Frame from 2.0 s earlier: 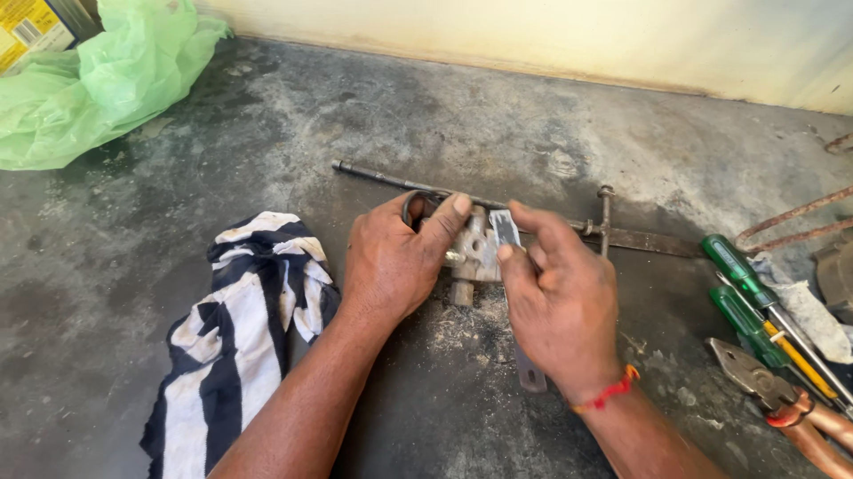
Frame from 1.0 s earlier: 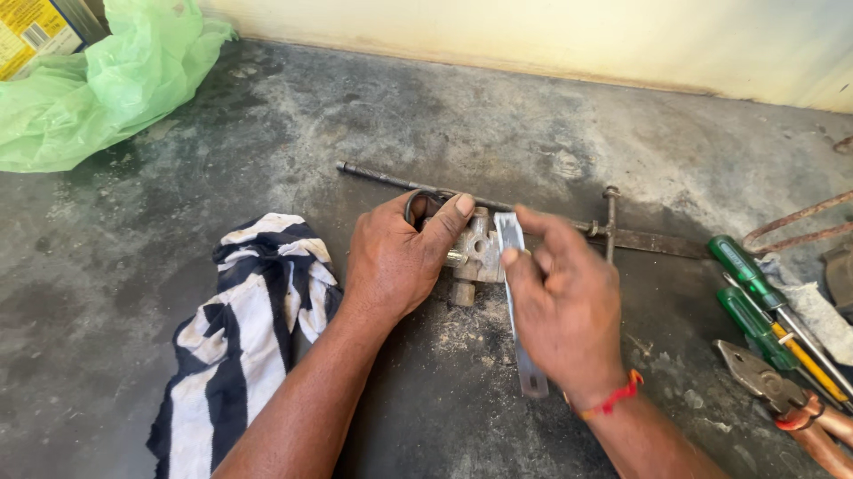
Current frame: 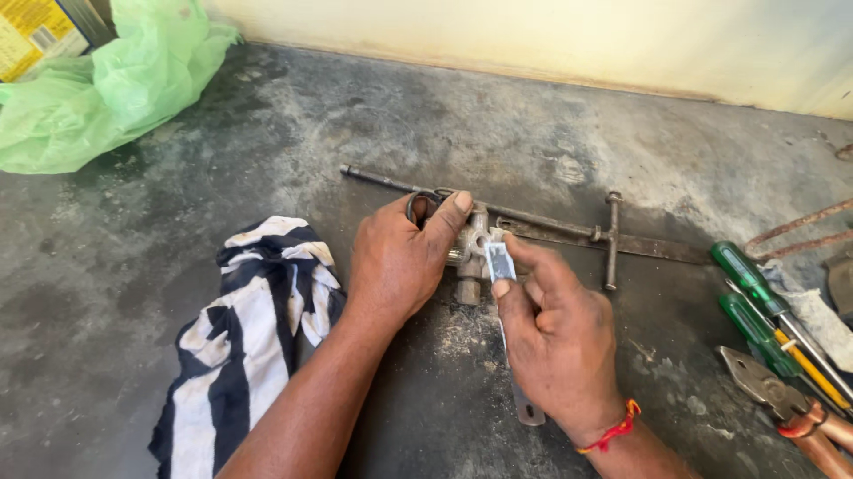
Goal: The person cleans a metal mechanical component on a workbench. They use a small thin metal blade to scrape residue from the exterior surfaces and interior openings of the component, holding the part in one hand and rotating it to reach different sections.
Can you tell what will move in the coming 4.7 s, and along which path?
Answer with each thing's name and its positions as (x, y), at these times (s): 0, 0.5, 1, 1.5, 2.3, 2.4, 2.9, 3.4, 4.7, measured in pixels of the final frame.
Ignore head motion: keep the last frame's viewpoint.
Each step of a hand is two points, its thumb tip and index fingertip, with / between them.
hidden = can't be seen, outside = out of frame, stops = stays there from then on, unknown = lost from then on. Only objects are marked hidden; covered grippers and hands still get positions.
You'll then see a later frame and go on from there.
metal valve component with curved clamp: (473, 249) (480, 253) (475, 258) (465, 263) (468, 261) (464, 268) (459, 259) (460, 260) (468, 263)
small thin hacksaw blade piece: (501, 269) (530, 232) (521, 249) (485, 272) (478, 281) (468, 282) (461, 257) (456, 250) (505, 244)
left hand: (466, 192)/(440, 228) (468, 195)/(444, 234) (470, 193)/(450, 238) (451, 189)/(435, 232) (435, 187)/(419, 252) (441, 183)/(425, 229) (435, 184)/(424, 242) (432, 185)/(421, 238) (433, 187)/(418, 237)
right hand: (503, 266)/(509, 222) (527, 245)/(541, 203) (529, 266)/(536, 248) (503, 286)/(505, 274) (488, 288)/(487, 272) (491, 289)/(481, 272) (472, 274)/(477, 261) (476, 261)/(476, 249) (525, 258)/(531, 248)

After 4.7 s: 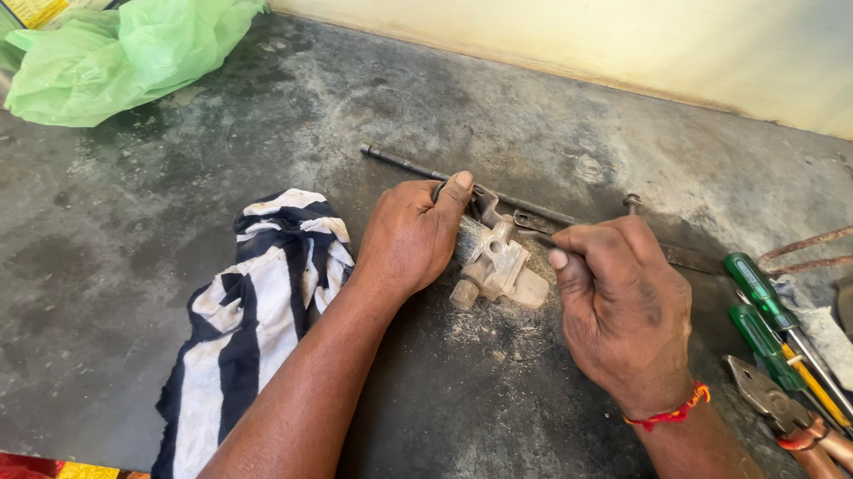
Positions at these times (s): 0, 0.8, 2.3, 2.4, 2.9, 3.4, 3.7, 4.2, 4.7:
small thin hacksaw blade piece: (538, 237) (526, 265) (524, 256) (523, 271) (524, 266) (524, 269) (522, 253) (542, 256) (518, 266)
left hand: (466, 174)/(444, 224) (479, 177)/(457, 225) (480, 176)/(453, 228) (478, 176)/(454, 221) (479, 169)/(457, 210) (480, 170)/(452, 224) (483, 173)/(457, 216) (480, 176)/(456, 222) (504, 199)/(452, 242)
right hand: (557, 252)/(566, 242) (532, 281)/(525, 252) (536, 266)/(535, 243) (535, 272)/(533, 248) (533, 268)/(531, 241) (533, 269)/(530, 247) (536, 261)/(539, 243) (553, 266)/(557, 240) (527, 273)/(540, 264)

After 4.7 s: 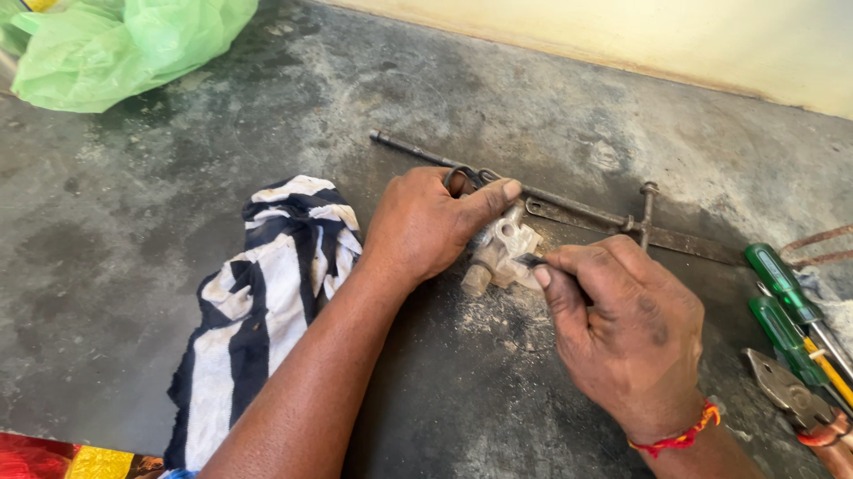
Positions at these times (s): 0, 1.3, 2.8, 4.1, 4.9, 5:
metal valve component with curved clamp: (501, 241) (498, 245) (501, 247) (514, 236) (522, 237) (524, 242)
small thin hacksaw blade piece: (530, 259) (536, 234) (637, 245) (537, 264) (547, 250) (547, 237)
left hand: (516, 190)/(462, 234) (514, 190)/(466, 227) (493, 177)/(460, 230) (510, 183)/(478, 227) (509, 199)/(482, 220) (517, 198)/(489, 211)
right hand: (540, 267)/(554, 257) (549, 254)/(566, 254) (695, 221)/(693, 208) (549, 289)/(548, 256) (555, 269)/(556, 237) (559, 265)/(558, 231)

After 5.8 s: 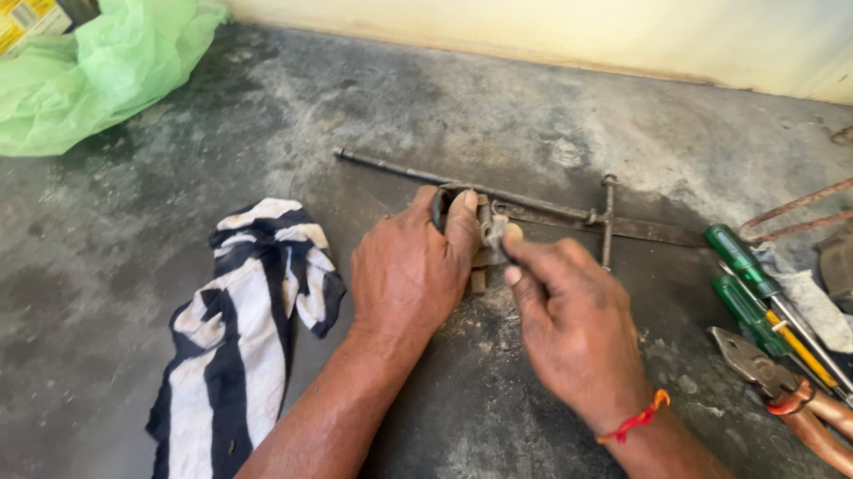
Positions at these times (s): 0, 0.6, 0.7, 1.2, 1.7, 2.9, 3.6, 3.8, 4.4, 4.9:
metal valve component with curved clamp: (486, 238) (485, 237) (479, 235) (478, 241) (476, 239) (477, 242) (482, 241) (479, 248) (469, 243) (499, 229)
small thin hacksaw blade piece: (503, 250) (497, 247) (491, 234) (488, 236) (488, 252) (496, 238) (505, 236) (552, 230) (560, 226) (559, 225)
left hand: (465, 201)/(440, 222) (467, 196)/(435, 213) (467, 197)/(439, 213) (465, 197)/(437, 212) (458, 192)/(432, 213) (461, 196)/(437, 202) (464, 196)/(447, 214) (464, 197)/(454, 212) (454, 197)/(437, 214) (499, 231)/(480, 206)
right hand: (507, 274)/(505, 247) (502, 269)/(500, 239) (501, 258)/(501, 225) (498, 262)/(497, 231) (494, 264)/(493, 232) (505, 259)/(506, 227) (512, 256)/(513, 227) (545, 254)/(547, 223) (554, 253)/(564, 216) (555, 253)/(563, 214)

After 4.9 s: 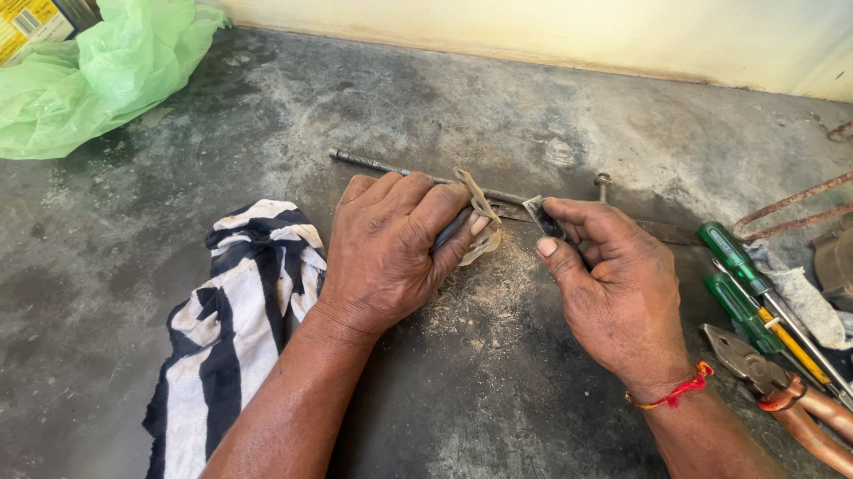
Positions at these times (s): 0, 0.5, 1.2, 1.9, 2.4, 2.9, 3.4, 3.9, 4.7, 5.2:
metal valve component with curved clamp: (482, 224) (448, 231) (449, 238) (449, 238) (469, 234) stops
small thin hacksaw blade piece: (545, 220) (517, 237) (503, 244) (498, 240) (495, 235) (496, 229) (495, 231) (493, 221) (492, 218) (493, 233)
left hand: (482, 226)/(464, 202) (428, 172)/(406, 207) (446, 180)/(410, 204) (458, 194)/(413, 217) (471, 201)/(423, 206) (469, 202)/(438, 203) (467, 194)/(433, 206) stops
right hand: (542, 248)/(549, 209) (513, 259)/(514, 221) (499, 269)/(502, 232) (493, 258)/(498, 216) (500, 254)/(505, 221) (501, 245)/(504, 220) (502, 248)/(505, 224) (503, 238)/(507, 214) (498, 229)/(499, 205) (501, 252)/(502, 224)

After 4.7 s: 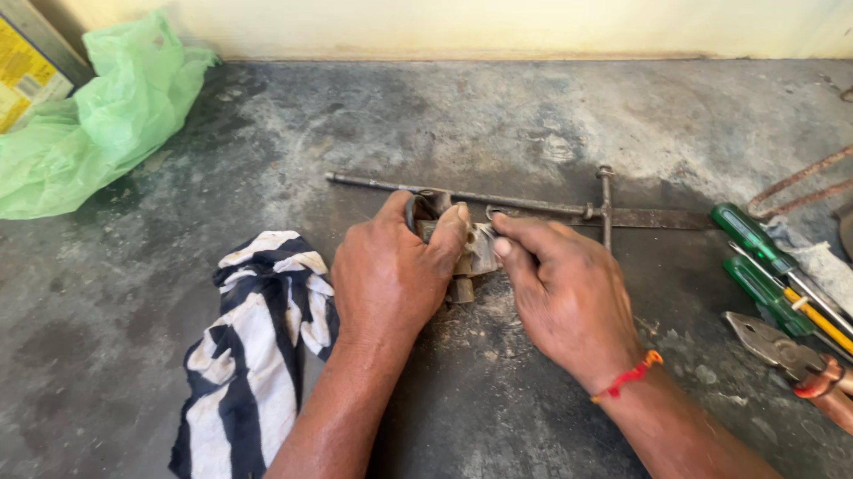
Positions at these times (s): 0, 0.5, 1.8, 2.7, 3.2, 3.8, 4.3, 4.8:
small thin hacksaw blade piece: (490, 233) (495, 245) (491, 236) (492, 248) (489, 236) (487, 235) (486, 245) (479, 252)
right hand: (497, 244)/(497, 218) (504, 264)/(503, 234) (503, 255)/(504, 229) (503, 262)/(505, 235) (496, 247)/(498, 220) (500, 253)/(499, 228) (494, 269)/(494, 236) (491, 267)/(492, 233)

